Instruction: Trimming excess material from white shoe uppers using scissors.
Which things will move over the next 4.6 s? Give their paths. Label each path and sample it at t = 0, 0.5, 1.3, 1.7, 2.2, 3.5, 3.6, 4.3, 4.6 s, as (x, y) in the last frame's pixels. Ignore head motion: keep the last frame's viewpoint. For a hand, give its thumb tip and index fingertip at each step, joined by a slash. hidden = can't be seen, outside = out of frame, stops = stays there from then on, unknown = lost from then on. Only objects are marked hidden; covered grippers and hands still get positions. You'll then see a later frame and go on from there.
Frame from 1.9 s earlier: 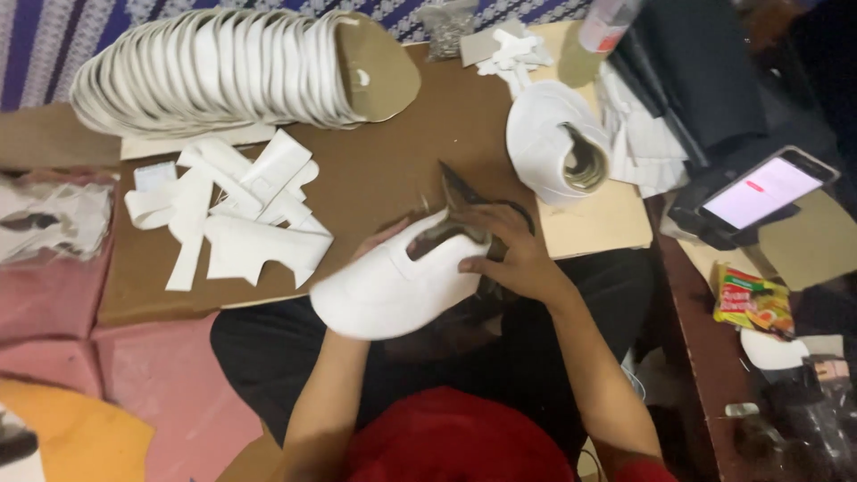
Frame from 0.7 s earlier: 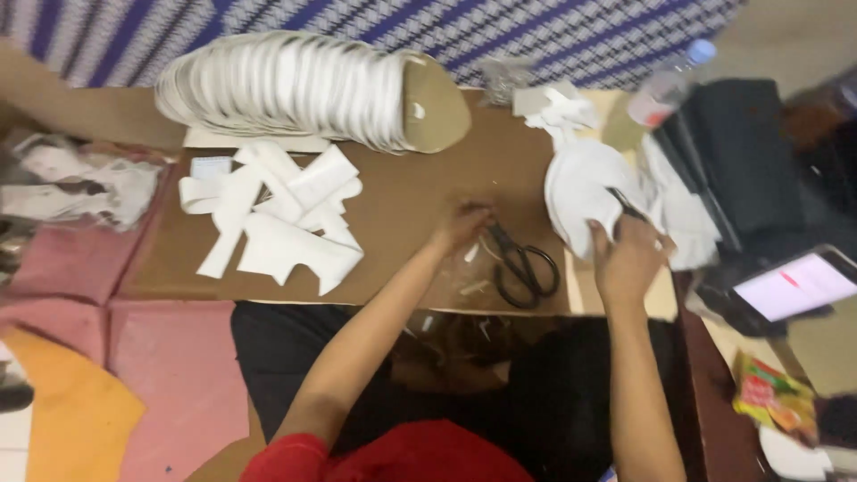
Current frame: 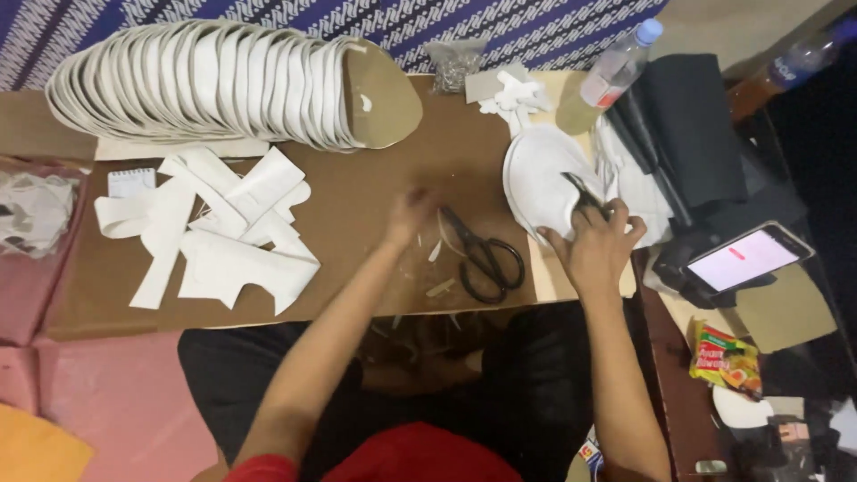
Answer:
black scissors: (482, 257) (482, 257) (482, 257) (482, 257) (470, 239) (504, 256) stops
white shoe upper: (552, 185) (590, 178) (555, 172) (565, 182) stops
white shoe upper: (376, 94) (376, 94) (376, 94) (376, 94) (367, 79) (408, 242) (429, 228) stops
small stack of white shoe uppers: (538, 187) (560, 175) (538, 175) (557, 184) stops
left hand: (441, 191)/(434, 191) (536, 186)/(532, 188) (529, 194)/(512, 196) (373, 129)/(345, 111) (337, 104)/(321, 71) (356, 232)/(390, 243) (304, 220)/(378, 234) (396, 236)/(380, 219) (428, 254)/(407, 226)
right hand: (541, 228)/(570, 220) (603, 189)/(637, 177) (551, 215)/(580, 201) (487, 242)/(500, 242) (477, 251)/(490, 250) (447, 237)/(431, 241) (451, 258)/(444, 248) (449, 252)/(452, 248) (445, 233)/(442, 238)

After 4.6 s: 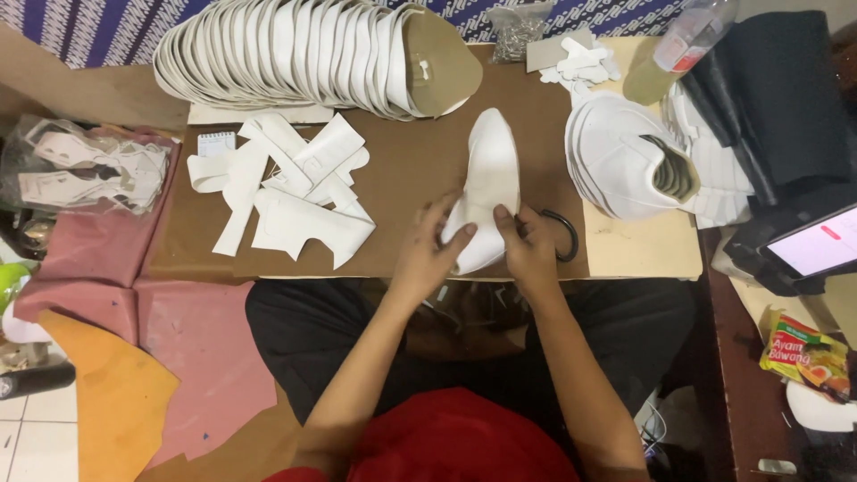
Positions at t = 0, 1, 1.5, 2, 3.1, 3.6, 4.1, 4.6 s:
black scissors: (560, 233) (532, 226) (500, 254) (505, 255) (511, 254) (540, 227) (573, 185) (571, 188)
white shoe upper: (485, 194) (450, 185) (453, 179) (463, 190) (468, 198) (466, 188) (489, 216) (482, 216)
left hand: (478, 222)/(460, 195) (450, 219)/(440, 190) (459, 221)/(444, 193) (472, 234)/(457, 207) (473, 237)/(460, 211) (470, 240)/(463, 224) (426, 237)/(415, 196) (430, 222)/(440, 221)
right hand: (497, 204)/(494, 211) (516, 253)/(528, 245) (493, 271)/(474, 262) (507, 283)/(483, 241) (504, 273)/(494, 284) (528, 232)/(521, 251) (520, 217)/(542, 205) (528, 207)/(547, 206)

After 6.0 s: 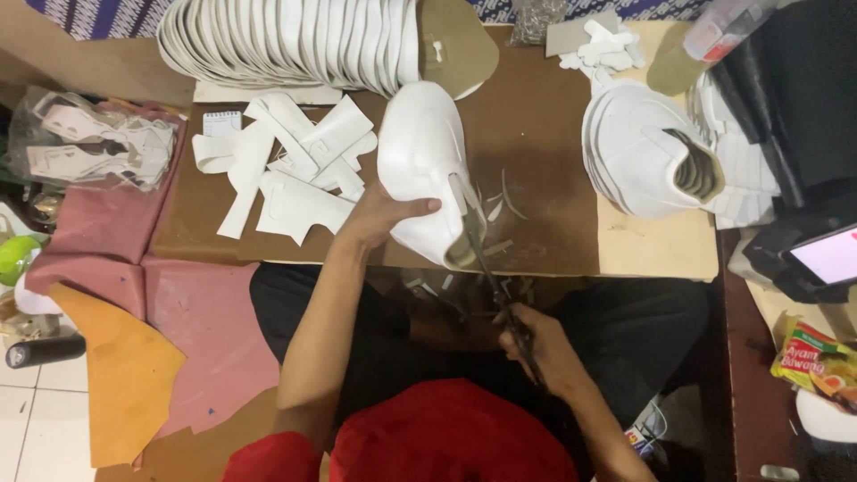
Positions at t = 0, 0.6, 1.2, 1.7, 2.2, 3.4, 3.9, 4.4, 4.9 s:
black scissors: (501, 297) (498, 288) (502, 291) (506, 291) (558, 222) (500, 262) (503, 257) (502, 257) (503, 265)
white shoe upper: (428, 174) (454, 195) (457, 199) (460, 204) (467, 208) (457, 225) stops
left hand: (441, 218)/(416, 162) (470, 239)/(450, 190) (468, 243)/(454, 194) (464, 241)/(462, 206) (377, 195)/(457, 200) (456, 218)/(448, 198) (476, 220)/(456, 199) stops
right hand: (499, 327)/(500, 330) (500, 312)/(487, 316) (507, 324)/(500, 342) (518, 317)/(500, 347) (511, 228)/(524, 232) (497, 277)/(497, 274) (513, 277)/(485, 273) (516, 276)/(486, 303) (500, 265)/(493, 292)

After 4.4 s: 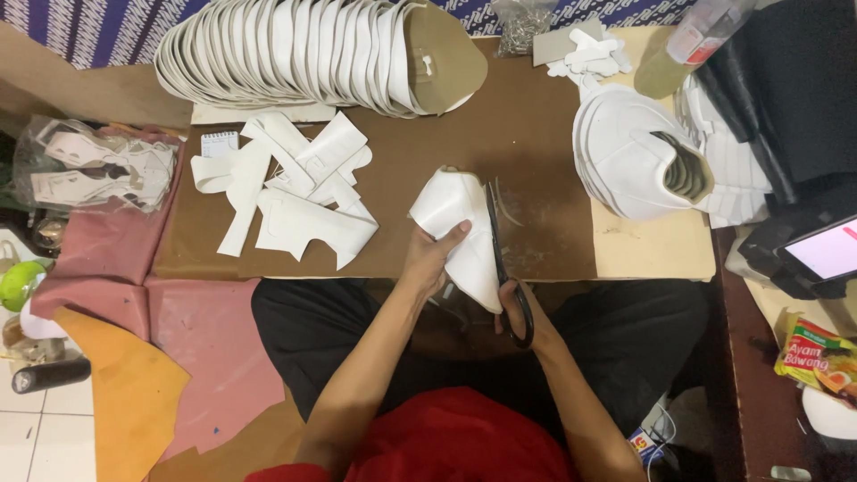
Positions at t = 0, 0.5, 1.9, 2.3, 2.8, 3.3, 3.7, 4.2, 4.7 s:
black scissors: (499, 262) (501, 271) (537, 206) stops
white shoe upper: (458, 233) (457, 230) (488, 216) (467, 225) (526, 241) (695, 150) (655, 142) (646, 158) (656, 159)
left hand: (472, 224)/(454, 209) (469, 222)/(453, 208) (420, 201)/(442, 194) (419, 192)/(441, 192) (490, 194)/(527, 213) (658, 145)/(638, 110) (630, 141)/(601, 115) (507, 151)/(501, 160) (423, 82)/(416, 61)
right hand: (512, 282)/(484, 309) (496, 271)/(491, 297) (540, 191)/(518, 199) (556, 203)/(516, 199) (595, 225)/(597, 203) (792, 171)/(774, 170) (651, 184)/(694, 142) (691, 192)/(713, 171) (534, 236)/(536, 237)

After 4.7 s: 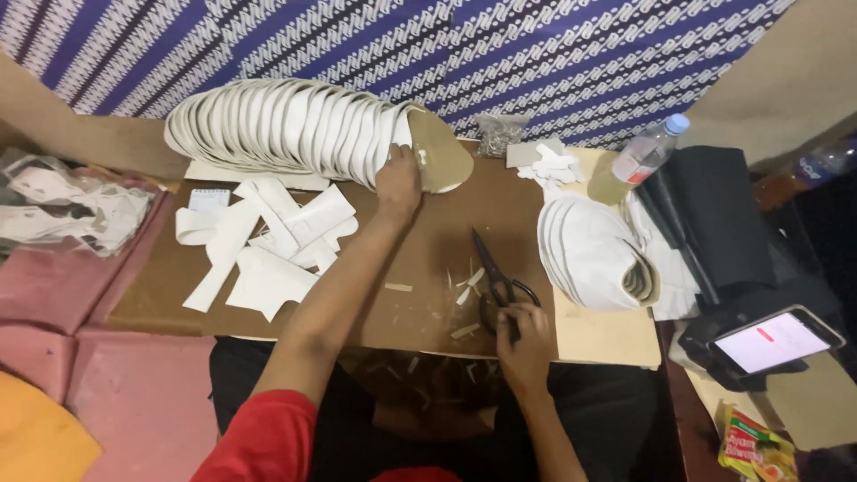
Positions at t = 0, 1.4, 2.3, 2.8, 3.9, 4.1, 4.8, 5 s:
black scissors: (499, 287) (528, 334) (532, 291) (528, 299) (474, 350) (474, 350) (473, 357) (473, 358)
white shoe upper: (431, 150) (442, 255) (449, 263) (441, 263) stops
left hand: (407, 171)/(404, 153) (431, 260)/(420, 239) (403, 279)/(410, 261) (424, 281)/(425, 260) (443, 294)/(436, 272) (442, 294)/(435, 273) (442, 298)/(437, 276) (442, 301)/(437, 279)
right hand: (501, 314)/(502, 316) (513, 341)/(528, 338) (497, 296)/(515, 294) (501, 295)/(518, 309) (479, 375)/(459, 383) (484, 378)/(458, 387) (489, 382)/(455, 402) (490, 382)/(456, 403)

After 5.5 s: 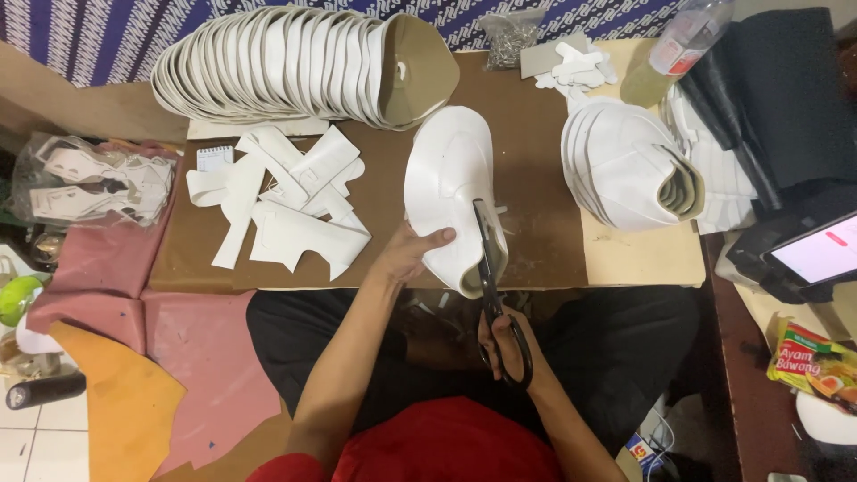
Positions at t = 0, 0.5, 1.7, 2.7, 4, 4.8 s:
black scissors: (491, 295) (502, 277) (501, 275) (492, 276) (509, 264) (535, 223)
white shoe upper: (453, 198) (421, 181) (440, 230) (447, 238) (455, 231) (461, 232)
left hand: (454, 237)/(454, 216) (428, 226)/(421, 191) (429, 232)/(434, 214) (470, 235)/(440, 215) (442, 223)/(440, 212) (422, 226)/(423, 208)
right hand: (501, 314)/(484, 342) (500, 286)/(484, 307) (493, 297)/(501, 301) (501, 294)/(478, 285) (496, 257)/(508, 273) (509, 210)/(498, 217)

